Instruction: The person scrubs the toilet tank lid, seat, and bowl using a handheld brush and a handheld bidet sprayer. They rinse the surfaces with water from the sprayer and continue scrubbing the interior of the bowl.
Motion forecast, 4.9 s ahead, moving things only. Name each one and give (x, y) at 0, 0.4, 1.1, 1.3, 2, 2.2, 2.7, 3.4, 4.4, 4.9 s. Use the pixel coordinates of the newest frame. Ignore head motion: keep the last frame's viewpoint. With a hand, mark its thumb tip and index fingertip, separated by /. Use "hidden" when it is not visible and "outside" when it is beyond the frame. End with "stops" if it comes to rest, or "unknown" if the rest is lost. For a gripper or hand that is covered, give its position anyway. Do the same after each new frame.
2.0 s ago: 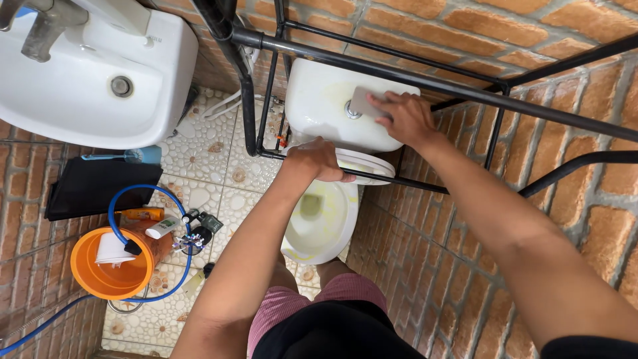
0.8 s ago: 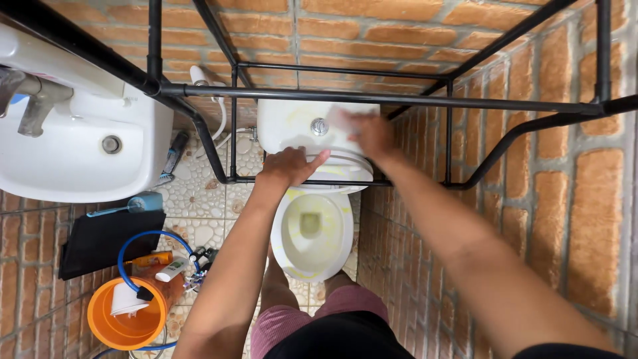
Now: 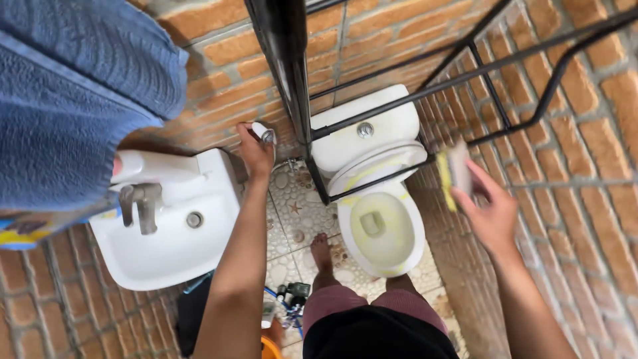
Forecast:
gray scrub brush with yellow bristles: (455, 177) (509, 303) (442, 293) (419, 292) (403, 299) (403, 294) (399, 288) (394, 283) (387, 288) (387, 294)
white handheld bidet sprayer: (262, 134) (280, 179) (281, 176) (282, 177) (273, 169) (266, 169) (289, 161) (265, 164) (268, 178) (283, 180)
left hand: (272, 138)/(253, 126) (283, 185)/(281, 169) (282, 179)/(280, 179) (287, 182)/(285, 181) (279, 174)/(278, 176) (273, 175)/(270, 174) (294, 166)/(290, 165) (272, 173)/(271, 175) (275, 185)/(275, 184) (289, 186)/(285, 183)
right hand: (453, 193)/(468, 163) (513, 309)/(527, 297) (446, 296)/(453, 292) (423, 296)/(430, 292) (407, 302)/(415, 297) (407, 298)/(415, 293) (404, 294)/(412, 287) (399, 288)/(407, 280) (393, 292)/(400, 285) (393, 299)/(401, 292)

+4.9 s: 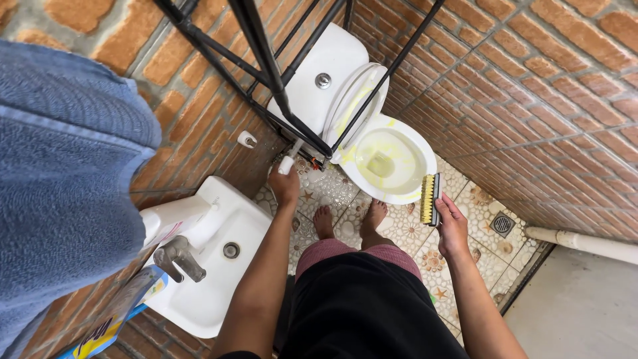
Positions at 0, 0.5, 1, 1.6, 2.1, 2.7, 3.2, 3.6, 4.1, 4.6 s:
gray scrub brush with yellow bristles: (431, 199) (428, 195) (429, 193) (422, 191) (425, 196) (432, 201) (427, 153) (379, 99) (368, 107) (366, 109)
white handheld bidet sprayer: (286, 165) (285, 169) (262, 153) (243, 137) (255, 142) (322, 195) (365, 163) (368, 153) (366, 148) (361, 161)
left hand: (294, 167)/(290, 168) (292, 172)/(288, 171) (271, 154)/(265, 150) (252, 133)/(244, 134) (266, 140)/(259, 143) (330, 199)/(323, 204) (370, 163)/(369, 164) (373, 155)/(376, 164) (373, 149)/(379, 154) (368, 164)/(374, 163)
right hand: (438, 199)/(441, 192) (436, 194)/(437, 188) (436, 193)/(437, 187) (428, 189)/(429, 185) (432, 194)/(435, 190) (436, 199)/(439, 194) (424, 167)/(432, 136) (374, 108)/(368, 97) (374, 108)/(357, 115) (374, 113)/(354, 116)

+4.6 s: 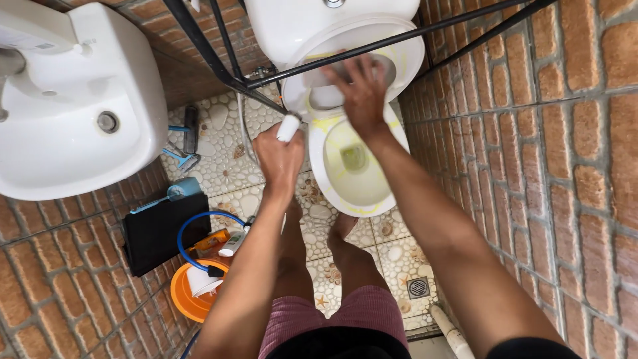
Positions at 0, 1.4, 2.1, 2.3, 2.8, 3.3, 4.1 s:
gray scrub brush with yellow bristles: (346, 70) (411, 74) (392, 57) (377, 57) (312, 81) (302, 104) (304, 97)
white handheld bidet sprayer: (288, 128) (317, 131) outside outside outside hidden hidden
left hand: (296, 138)/(301, 142) (331, 130)/(330, 120) outside outside (173, 44)/(134, 37) (276, 231)/(271, 230) (299, 268)/(300, 265)
right hand: (354, 83)/(324, 65) (397, 85)/(424, 69) (384, 80)/(406, 47) (373, 82)/(388, 49) (328, 89)/(307, 89) (305, 110)/(300, 104) (315, 91)/(287, 103)

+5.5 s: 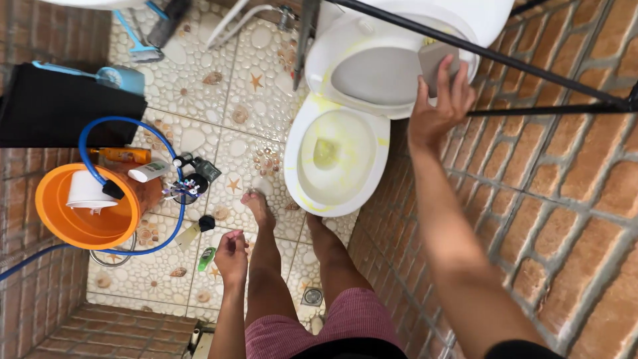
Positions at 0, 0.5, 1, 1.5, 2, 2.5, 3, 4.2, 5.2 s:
gray scrub brush with yellow bristles: (437, 64) (447, 85) (425, 109) (417, 115) (447, 73) (438, 69) (328, 77) (359, 33) (309, 80)
left hand: (239, 236)/(242, 231) (250, 221)/(253, 219) (258, 216)/(261, 216) (259, 220)/(262, 219) (259, 214)/(263, 214) (241, 218)/(246, 217) (237, 220)/(240, 219) (244, 232)/(249, 231) (244, 256)/(247, 254)
right hand: (419, 75)/(445, 59) (419, 92)/(456, 84) (402, 110)/(434, 112) (398, 116)/(429, 117) (428, 79)/(456, 73) (414, 76)/(446, 73) (336, 83)/(325, 74) (386, 24)/(339, 27) (316, 86)/(307, 76)

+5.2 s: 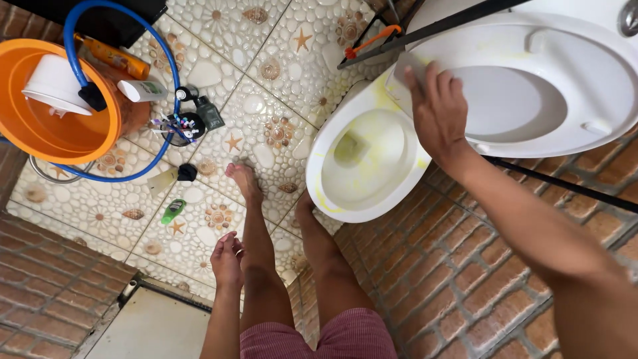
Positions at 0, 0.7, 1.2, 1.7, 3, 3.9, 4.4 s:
gray scrub brush with yellow bristles: (412, 74) (417, 116) (415, 111) (396, 115) (393, 106) (399, 94) (396, 112)
left hand: (232, 236)/(235, 234) (252, 200)/(256, 200) (289, 164)/(291, 165) (295, 124)/(300, 122) (294, 102)/(298, 101) (289, 105)/(293, 103) (287, 102)/(292, 101)
right hand: (418, 85)/(411, 68) (425, 124)/(409, 113) (415, 119)/(407, 108) (395, 123)/(393, 112) (383, 112)/(395, 104) (384, 97)/(402, 96) (388, 119)/(396, 113)

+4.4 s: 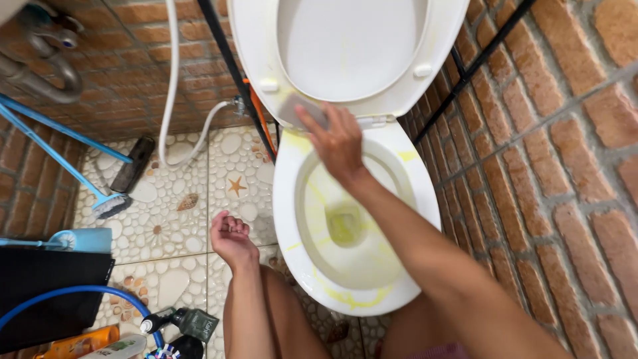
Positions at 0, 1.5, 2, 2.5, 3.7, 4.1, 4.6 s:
gray scrub brush with yellow bristles: (302, 112) (447, 43) hidden hidden (297, 128) (346, 123) (370, 119)
right hand: (308, 129)/(298, 109) (420, 53)/(459, 23) unknown

